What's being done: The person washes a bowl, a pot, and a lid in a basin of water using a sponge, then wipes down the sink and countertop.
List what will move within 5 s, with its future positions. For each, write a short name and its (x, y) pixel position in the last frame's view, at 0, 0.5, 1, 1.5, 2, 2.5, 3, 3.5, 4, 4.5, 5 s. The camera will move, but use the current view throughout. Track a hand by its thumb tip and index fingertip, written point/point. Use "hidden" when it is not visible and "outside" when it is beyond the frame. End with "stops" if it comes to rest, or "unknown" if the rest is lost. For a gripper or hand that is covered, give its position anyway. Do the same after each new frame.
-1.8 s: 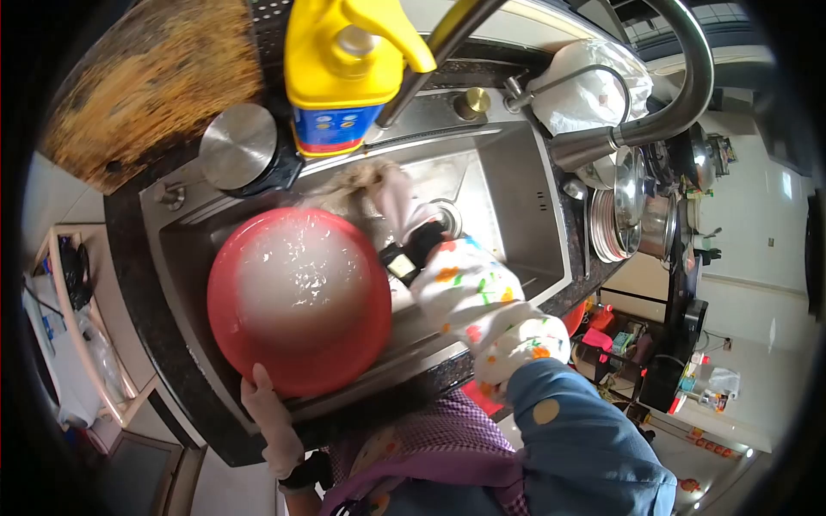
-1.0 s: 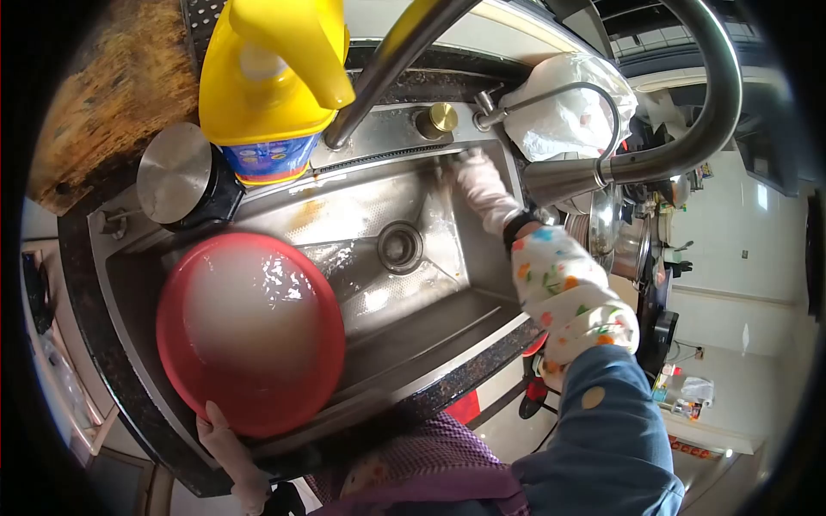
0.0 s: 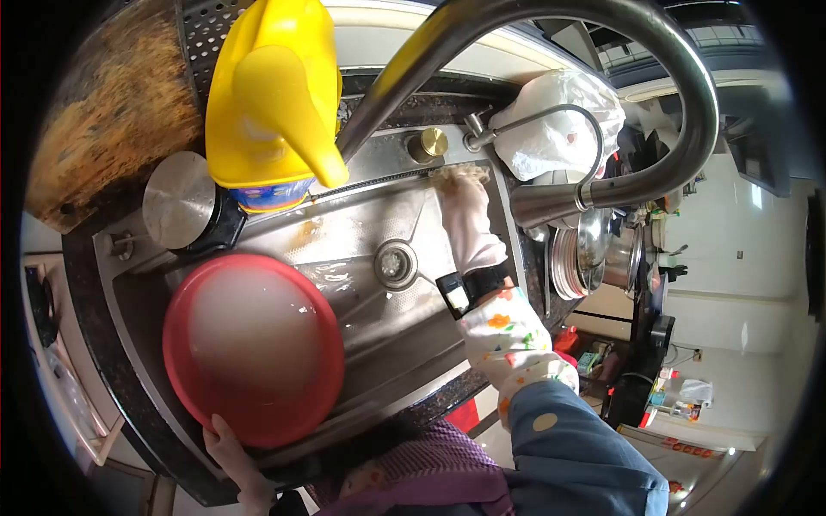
red plastic basin: (253, 350) (252, 350) (268, 337) (300, 315) stops
beige dishcloth: (457, 177) (420, 187) (325, 262) (342, 282) (460, 243) (432, 202) (439, 229) (429, 196) (453, 187) (467, 183) (443, 216)
left hand: (214, 415)/(222, 415) (214, 415)/(217, 411) (228, 394)/(223, 385) (236, 355)/(228, 353) (235, 361)/(228, 360) (244, 365)/(237, 363) stops
right hand: (452, 174)/(447, 170) (420, 184)/(417, 186) (343, 276)/(336, 269) (376, 298)/(356, 292) (484, 270)/(474, 259) (454, 221)/(454, 214) (466, 251)/(455, 240) (434, 202)/(430, 184) (470, 191)/(460, 172) (483, 182)/(481, 166) (456, 224)/(449, 206)

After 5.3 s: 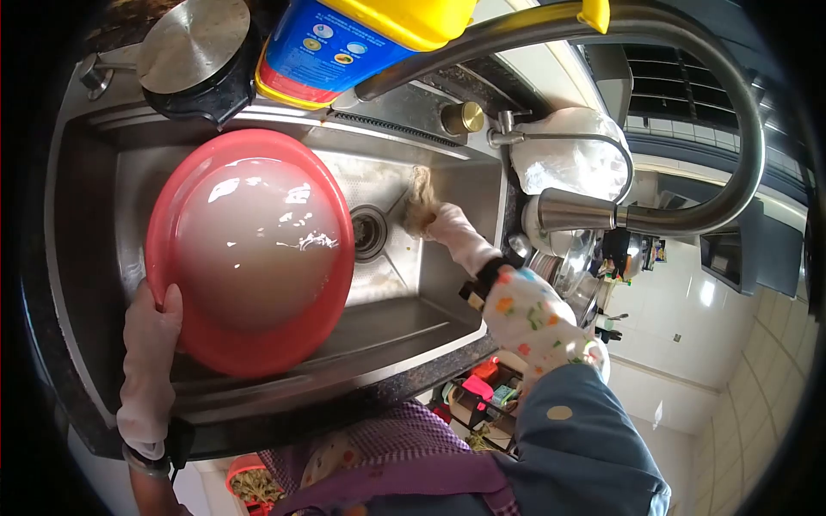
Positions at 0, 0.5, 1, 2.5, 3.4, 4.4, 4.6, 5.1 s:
red plastic basin: (249, 252) (246, 255) (248, 254) (248, 252) (242, 252) (197, 263) (187, 266) (181, 261)
beige dishcloth: (418, 206) (269, 242) (329, 309) (409, 279) (436, 281) (400, 163) (365, 162) (252, 169)
left hand: (171, 287)/(163, 286) (167, 288)/(153, 282) (167, 278)/(155, 270) (161, 278)/(149, 269) (158, 280)/(146, 268) (121, 325)/(116, 320) (118, 334)/(111, 331) (107, 308)/(99, 312)
right hand: (428, 224)/(424, 215) (312, 255)/(306, 225) (364, 360)/(348, 351) (406, 265)/(417, 261) (453, 257)/(454, 253) (384, 173)/(394, 171) (350, 171)/(355, 166) (252, 184)/(245, 177)

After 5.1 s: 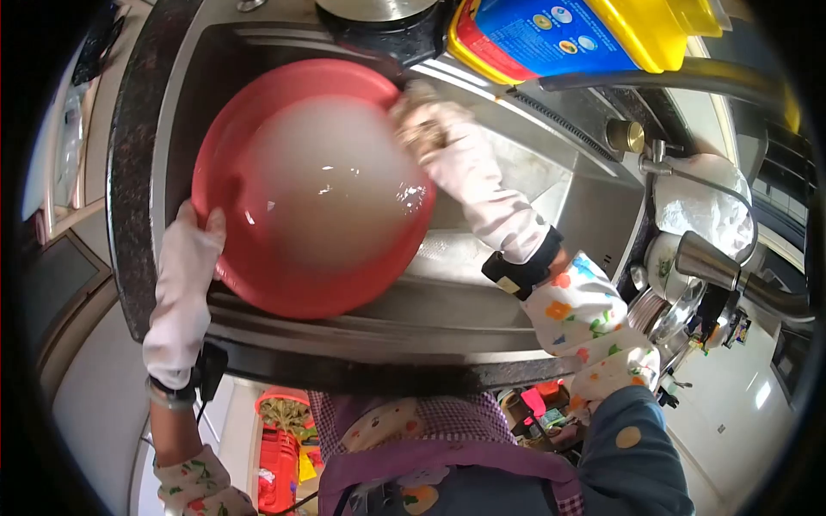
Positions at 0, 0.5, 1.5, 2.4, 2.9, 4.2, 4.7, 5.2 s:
red plastic basin: (314, 188) (328, 178) (309, 173) (311, 178) (311, 175) (319, 172) (311, 169) (301, 165)
beige dishcloth: (417, 121) (326, 283) (398, 274) (400, 278) (391, 290) (349, 278) (360, 278) (373, 278)
left hand: (214, 211)/(201, 212) (228, 143)/(201, 128) (220, 122)/(200, 96) (218, 116)/(200, 94) (213, 115)/(193, 96) (258, 79)/(233, 60) unknown
right hand: (413, 135)/(408, 126) (336, 319)/(322, 309) (413, 300)/(384, 287) (428, 297)/(415, 289) (427, 309)/(411, 301) (360, 300)/(343, 294) unknown

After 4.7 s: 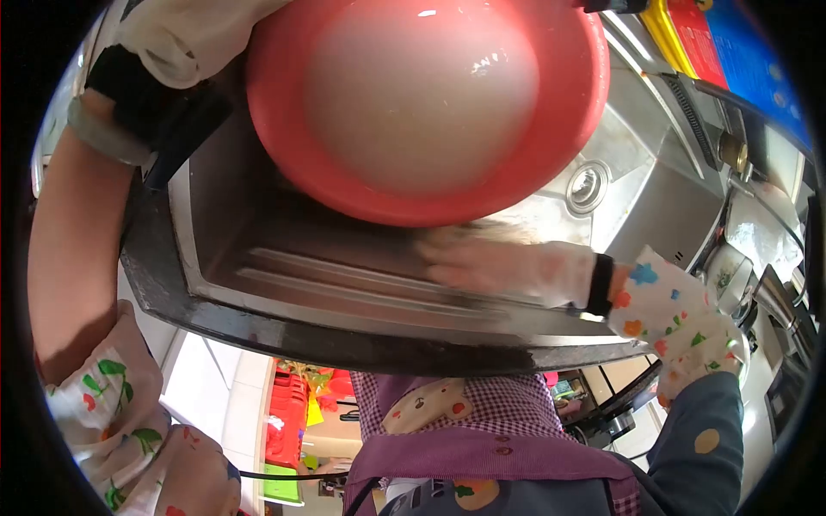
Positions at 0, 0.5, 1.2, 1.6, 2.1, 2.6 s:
red plastic basin: (428, 91) (424, 83) (443, 81) (445, 109) (471, 163) (492, 191)
beige dishcloth: (451, 238) (475, 242) (420, 222) (480, 249) (577, 268) (518, 207)

